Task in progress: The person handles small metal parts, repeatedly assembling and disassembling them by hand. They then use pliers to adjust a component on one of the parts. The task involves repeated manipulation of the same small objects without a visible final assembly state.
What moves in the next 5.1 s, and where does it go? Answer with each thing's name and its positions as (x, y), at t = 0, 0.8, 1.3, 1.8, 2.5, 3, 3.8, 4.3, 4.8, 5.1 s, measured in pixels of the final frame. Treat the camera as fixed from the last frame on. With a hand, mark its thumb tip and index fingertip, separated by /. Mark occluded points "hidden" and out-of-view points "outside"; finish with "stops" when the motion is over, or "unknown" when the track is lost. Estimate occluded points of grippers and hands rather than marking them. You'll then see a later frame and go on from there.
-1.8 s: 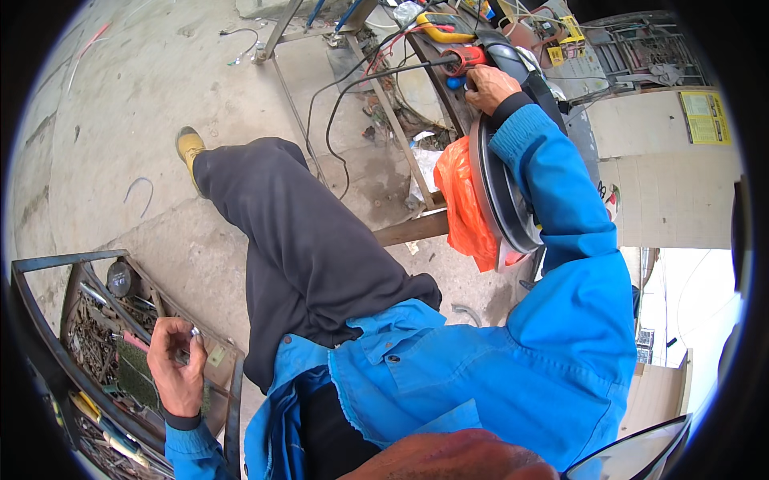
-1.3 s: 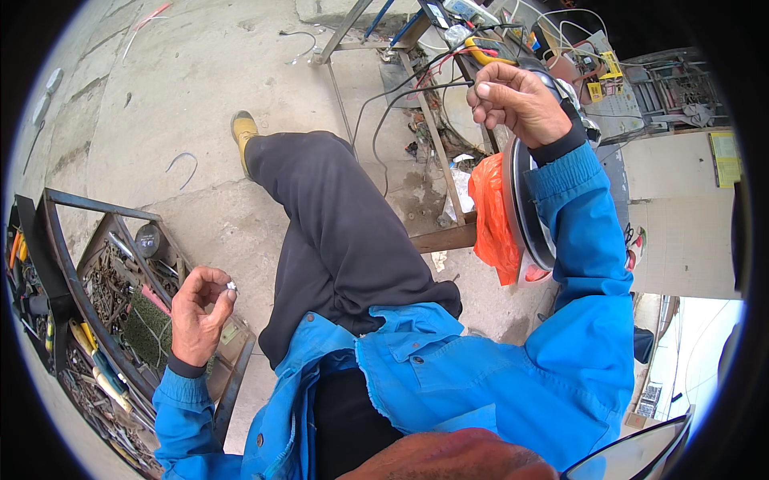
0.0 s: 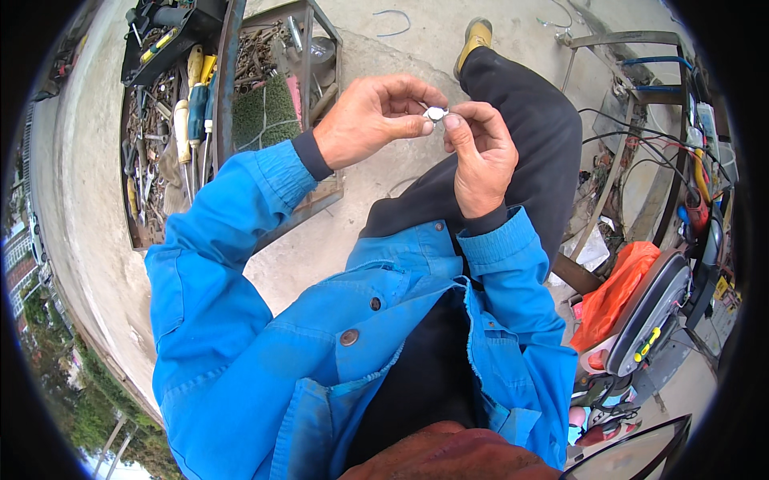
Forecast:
small round metal and white ceramic thermostat: (435, 114) (435, 122) (417, 118) (408, 120) (397, 120) stops
short thin metal wire: (447, 112) (446, 120) (585, 147) (663, 219) hidden hidden hidden hidden hidden hidden
left hand: (433, 128)/(440, 100) (428, 135)/(435, 110) (418, 123)/(415, 110) (410, 128)/(408, 112) (397, 128)/(395, 110) stops
right hand: (446, 119)/(453, 116) (449, 127)/(454, 121) (594, 162)/(602, 157) (667, 231)/(669, 218) (684, 248)/(685, 249) (686, 248)/(690, 241) (683, 247)/(689, 241) (692, 246)/(696, 235) (683, 250)/(685, 241) (681, 247)/(683, 241)

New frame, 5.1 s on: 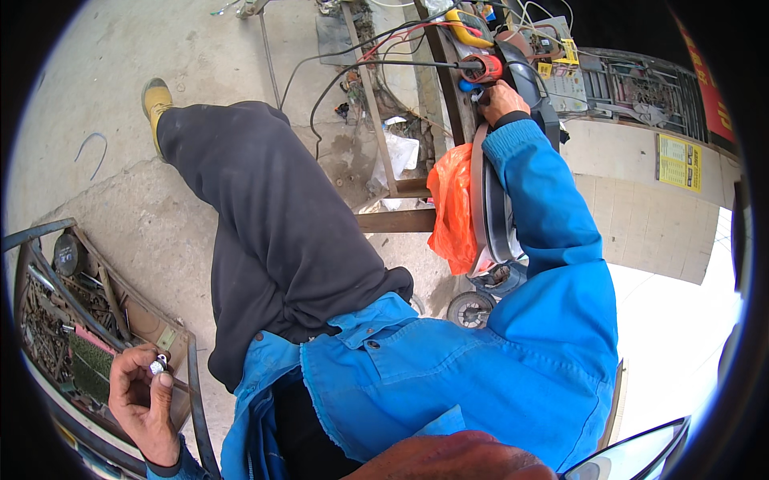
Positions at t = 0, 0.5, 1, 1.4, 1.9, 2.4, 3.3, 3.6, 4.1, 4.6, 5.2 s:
small round metal and white ceramic thermostat: (159, 364) (159, 364) (159, 364) (159, 364) (175, 370) (169, 365) hidden hidden hidden (168, 343) (171, 342)
longer thin metal wire: hidden hidden hidden hidden (504, 139) (215, 340) (208, 350) (210, 352) (210, 345) (199, 305) (197, 298)
left hand: (165, 370)/(150, 358) (166, 372)/(152, 359) (167, 369)/(151, 358) (166, 370)/(151, 357) (181, 376)/(169, 362) (197, 363)/(184, 342) (214, 366)/(210, 371) (214, 364)/(209, 369) (221, 364)/(214, 371) (182, 360)/(188, 322) (181, 353)/(177, 315)
right hand: (486, 107)/(484, 99) (496, 100)/(496, 94) (485, 105)/(484, 98) (490, 95)/(491, 88) (527, 140)/(519, 136) (227, 329)/(223, 320) (216, 337)/(203, 334) (220, 337)/(216, 338) (219, 325)/(217, 331) (216, 287)/(218, 283) (210, 294)/(211, 287)

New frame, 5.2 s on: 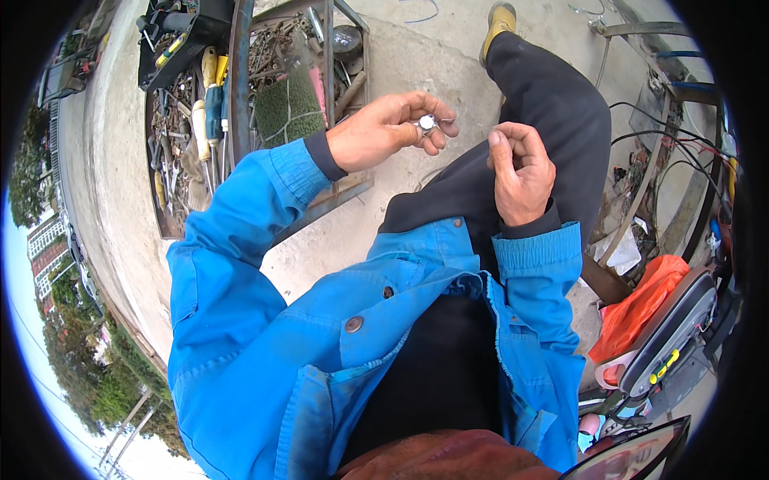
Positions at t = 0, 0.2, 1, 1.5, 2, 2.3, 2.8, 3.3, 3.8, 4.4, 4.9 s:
small round metal and white ceramic thermostat: (427, 124) (436, 126) (443, 135) (445, 134) (449, 138) (449, 139) (445, 142) (448, 139) stops
longer thin metal wire: (479, 127) (472, 128) (460, 134) (458, 136) (458, 137) (445, 132) (423, 124) hidden hidden hidden hidden
left hand: (425, 136)/(452, 118) (432, 134)/(453, 116) (437, 139)/(454, 121) (442, 144)/(452, 124) (443, 135)/(449, 125) (443, 134)/(449, 125) (440, 132)/(442, 125) (440, 134)/(439, 128) (439, 134)/(441, 127) (445, 134)/(449, 123) (442, 135)/(448, 123)
right hand: (493, 135)/(496, 135) (486, 137)/(490, 138) (469, 142)/(478, 143) (466, 145)/(474, 146) (459, 146)/(468, 147) (460, 146)/(468, 147) (458, 145)/(462, 145) (459, 147)/(465, 143) (460, 151)/(464, 144) (465, 145)/(471, 139) (468, 147)/(471, 140)

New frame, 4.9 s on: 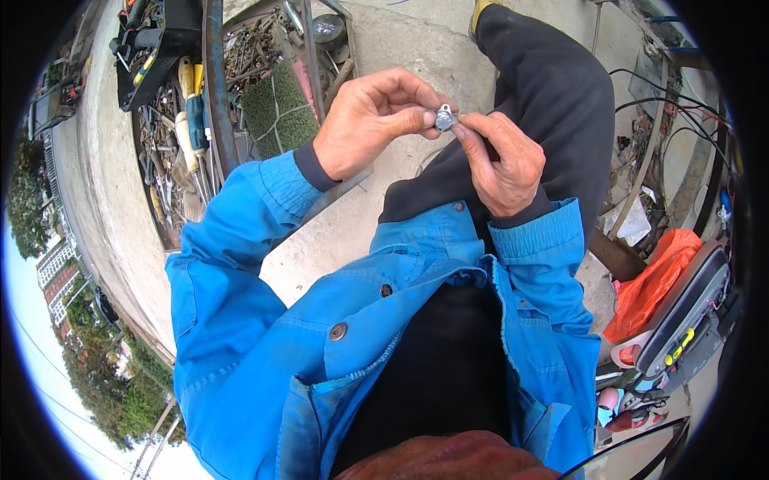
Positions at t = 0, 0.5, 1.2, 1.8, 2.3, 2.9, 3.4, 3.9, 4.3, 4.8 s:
small round metal and white ceramic thermostat: (445, 119) (442, 120) (441, 121) (439, 125) (442, 130) (445, 129) (444, 135) (444, 134) (444, 133) (439, 125)
longer thin metal wire: hidden (454, 119) hidden hidden hidden (416, 120) (420, 123) (421, 122) (457, 126) (449, 116)
left hand: (432, 118)/(437, 104) (437, 115)/(440, 103) (427, 116)/(435, 104) (429, 127)/(433, 113) (433, 138)/(439, 117) (434, 137)/(443, 116) (430, 141)/(439, 129) (432, 138)/(438, 130) (435, 137)/(445, 116) (435, 133)/(445, 108)

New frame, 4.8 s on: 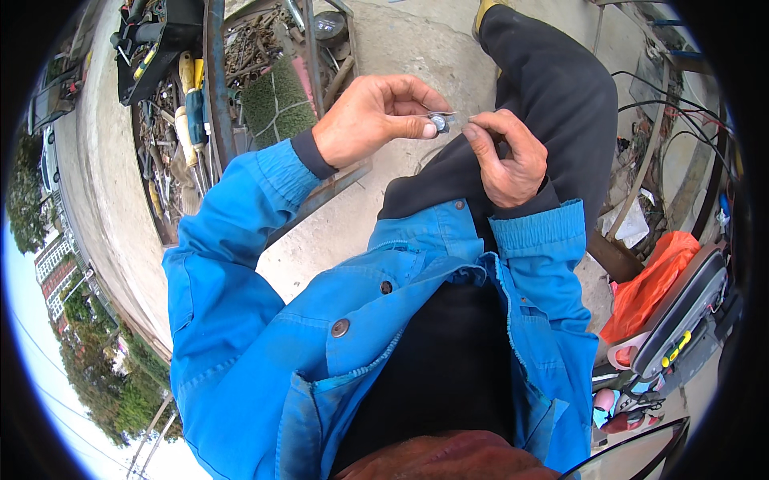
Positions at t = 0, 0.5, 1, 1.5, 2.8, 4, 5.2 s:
small round metal and white ceramic thermostat: (439, 122) (438, 117) (432, 104) (400, 80) (407, 100) outside outside
left hand: (434, 131)/(445, 106) (433, 124)/(438, 105) (426, 113)/(429, 91) (401, 85)/(408, 66) (406, 103)/(416, 87) outside outside
right hand: (469, 128)/(476, 120) (476, 113)/(480, 109) (469, 105)/(461, 98) (460, 88)/(460, 81) (720, 221)/(728, 221) outside outside

